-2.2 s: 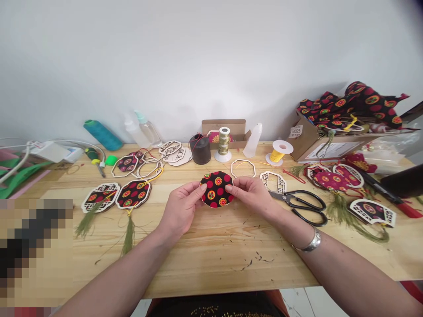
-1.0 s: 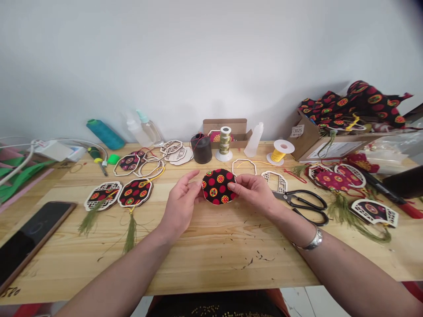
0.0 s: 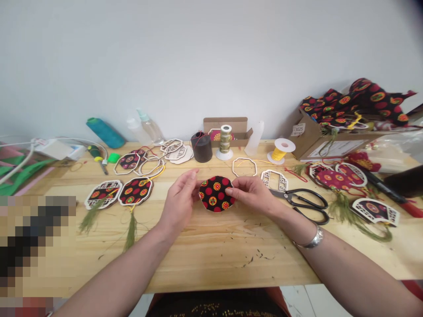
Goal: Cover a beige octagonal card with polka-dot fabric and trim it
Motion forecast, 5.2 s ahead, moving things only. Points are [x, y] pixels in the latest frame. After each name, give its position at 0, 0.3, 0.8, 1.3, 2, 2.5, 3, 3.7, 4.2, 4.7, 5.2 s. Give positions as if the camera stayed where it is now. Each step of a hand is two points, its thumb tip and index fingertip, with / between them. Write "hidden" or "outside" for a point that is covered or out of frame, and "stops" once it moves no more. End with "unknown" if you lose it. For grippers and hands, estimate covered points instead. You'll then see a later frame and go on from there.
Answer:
octagonal card covered in black polka-dot fabric: [216, 194] [217, 193] [219, 191] [216, 186] [216, 191] [213, 187] [216, 192] [214, 198] [218, 193] [217, 191] [213, 186]
left hand: [201, 173]/[198, 170] [208, 180]/[200, 169] [217, 188]/[211, 174] [215, 186]/[208, 172] [221, 196]/[214, 176] [219, 191]/[211, 174] [218, 190]/[211, 174] [213, 185]/[207, 173] [202, 176]/[198, 170] [222, 196]/[219, 181] [218, 190]/[215, 179]
right hand: [225, 190]/[231, 197] [225, 190]/[231, 196] [227, 187]/[231, 193] [228, 181]/[231, 193] [225, 189]/[231, 196] [234, 173]/[231, 189] [224, 193]/[226, 197] [223, 197]/[232, 203] [225, 192]/[230, 198] unknown

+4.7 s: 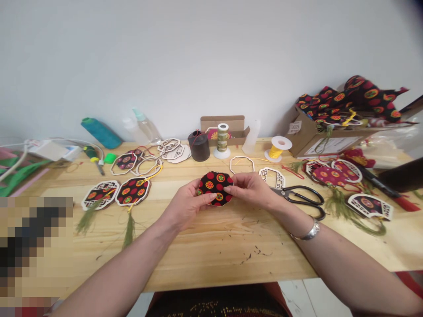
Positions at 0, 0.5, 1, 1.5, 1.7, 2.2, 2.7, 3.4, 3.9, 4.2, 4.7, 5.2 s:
octagonal card covered in black polka-dot fabric: [215, 189] [210, 184] [206, 181] [207, 180] [207, 180] [208, 180] [211, 183] stops
black scissors: [297, 197] [297, 197] [297, 197] [296, 203] [306, 188] [255, 178] [246, 185] stops
left hand: [219, 194]/[217, 180] [215, 188]/[212, 178] [210, 186]/[208, 175] [209, 185]/[208, 174] [209, 185]/[208, 174] [210, 184]/[210, 171] [212, 187]/[209, 173] stops

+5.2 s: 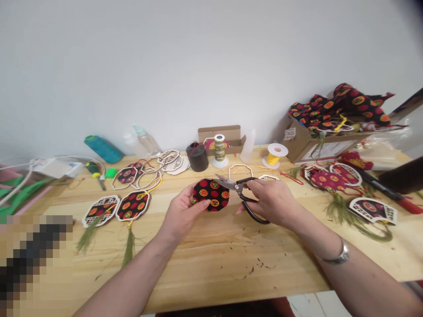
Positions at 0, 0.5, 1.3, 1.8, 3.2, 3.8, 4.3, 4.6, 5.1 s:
octagonal card covered in black polka-dot fabric: [211, 195] [210, 193] [205, 189] [208, 192] [213, 197] [213, 195] [207, 193] [210, 196] [222, 216]
black scissors: [243, 193] [245, 189] [238, 204] [248, 191] [245, 193] [256, 177] [247, 188] [239, 204] [246, 214]
left hand: [211, 200]/[208, 184] [210, 199]/[207, 183] [207, 194]/[205, 181] [210, 196]/[207, 182] [214, 201]/[209, 182] [212, 200]/[206, 182] [208, 197]/[203, 180] [209, 199]/[203, 181] [222, 218]/[223, 196]
right hand: [235, 203]/[245, 190] [237, 195]/[250, 192] [240, 207]/[246, 202] [237, 201]/[247, 191] [237, 201]/[246, 190] [243, 183]/[254, 186] [243, 193]/[253, 193] [241, 207]/[239, 199] [233, 201]/[229, 190]

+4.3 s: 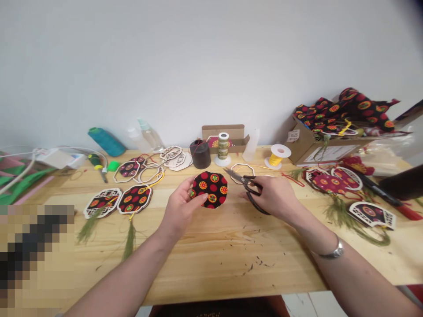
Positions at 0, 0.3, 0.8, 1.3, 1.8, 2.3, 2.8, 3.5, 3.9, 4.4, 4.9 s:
octagonal card covered in black polka-dot fabric: [210, 189] [212, 192] [224, 213] [226, 218] [227, 211] [224, 216] [229, 206] [229, 202] [230, 202] [227, 206] [231, 196]
black scissors: [249, 187] [240, 203] [248, 213] stops
left hand: [210, 193]/[206, 177] [212, 195]/[206, 178] [224, 215]/[225, 194] [224, 218]/[224, 189] [221, 202]/[221, 193] [223, 205]/[225, 204] [217, 197]/[220, 197] [223, 203]/[223, 197] [212, 191]/[219, 196] [216, 195]/[221, 197] [224, 203]/[226, 200]
right hand: [244, 192]/[255, 193] [242, 205]/[240, 198] [235, 198]/[231, 188] [229, 209]/[231, 208] [232, 201]/[235, 202] [230, 209]/[230, 210] [235, 199]/[236, 201] [236, 194]/[238, 196] [236, 194]/[238, 197] [234, 197]/[237, 200] [239, 188]/[243, 191]

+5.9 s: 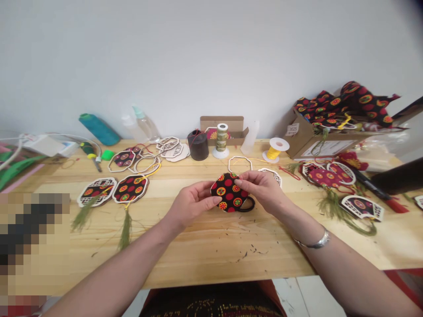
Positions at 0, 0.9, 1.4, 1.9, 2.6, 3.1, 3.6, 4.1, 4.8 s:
octagonal card covered in black polka-dot fabric: [229, 192] [227, 193] [224, 193] [221, 191] [207, 179] [210, 185] [212, 185] [214, 188] [214, 189]
black scissors: [246, 203] [246, 203] [246, 203] [246, 203] [232, 194] [239, 189] [258, 177] [256, 189] [255, 191]
left hand: [222, 198]/[222, 184] [221, 199]/[225, 186] [221, 199]/[222, 184] [223, 197]/[223, 183] [209, 185]/[209, 176] [212, 190]/[214, 176] [213, 190]/[216, 175] [215, 193]/[218, 179] [216, 195]/[219, 181]
right hand: [234, 181]/[236, 186] [241, 172]/[237, 185] [231, 185]/[234, 188] [230, 183]/[232, 187] [244, 198]/[231, 194] [253, 192]/[241, 185] [253, 191]/[243, 185] [250, 204]/[248, 202] [247, 203]/[251, 204]

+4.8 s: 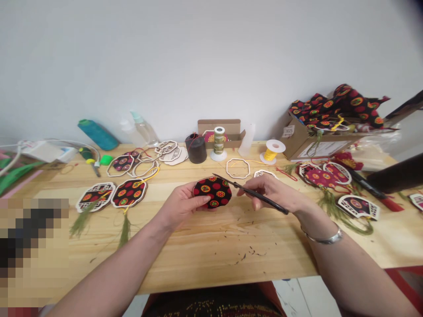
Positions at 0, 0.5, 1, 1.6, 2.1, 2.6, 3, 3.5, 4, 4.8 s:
octagonal card covered in black polka-dot fabric: [212, 192] [213, 192] [212, 195] [212, 195] [212, 195] [212, 194] [212, 194] [212, 193] [214, 197] [218, 208]
black scissors: [251, 193] [252, 193] [252, 194] [253, 195] [252, 195] [250, 194] [250, 193] [250, 191] [249, 176] [235, 191]
left hand: [214, 198]/[217, 184] [214, 199]/[216, 185] [213, 199]/[217, 185] [214, 200]/[219, 187] [213, 200]/[219, 187] [213, 200]/[217, 186] [213, 199]/[217, 186] [212, 199]/[216, 186] [215, 203]/[219, 188] [219, 212]/[227, 204]
right hand: [244, 205]/[249, 206] [245, 206]/[249, 207] [246, 207]/[254, 210] [246, 208]/[247, 209] [245, 207]/[244, 208] [243, 206]/[245, 208] [243, 204]/[245, 208] [244, 200]/[246, 207] [240, 192]/[243, 187] [229, 204]/[232, 199]

